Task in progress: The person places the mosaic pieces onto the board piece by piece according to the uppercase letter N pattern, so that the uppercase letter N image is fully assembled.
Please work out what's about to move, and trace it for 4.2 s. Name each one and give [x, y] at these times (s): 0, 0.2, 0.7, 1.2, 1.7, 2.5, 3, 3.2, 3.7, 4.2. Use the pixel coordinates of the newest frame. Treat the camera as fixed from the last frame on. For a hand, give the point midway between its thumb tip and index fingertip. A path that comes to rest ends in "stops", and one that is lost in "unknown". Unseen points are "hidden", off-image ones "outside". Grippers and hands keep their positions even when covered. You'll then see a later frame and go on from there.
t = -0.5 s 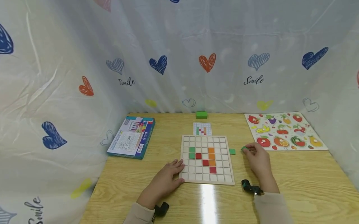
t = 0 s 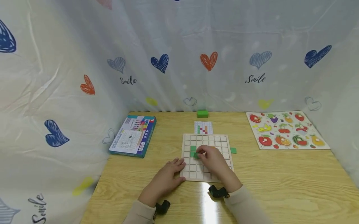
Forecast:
green square mosaic tile: [233, 151] [233, 151] [233, 151] [233, 151] [233, 150] [234, 150] [228, 149] [207, 156] [192, 165] hidden
right hand: [197, 154] [192, 157] [192, 159] [192, 161] [219, 144] [233, 150] [227, 150] [208, 156] [191, 165] unknown

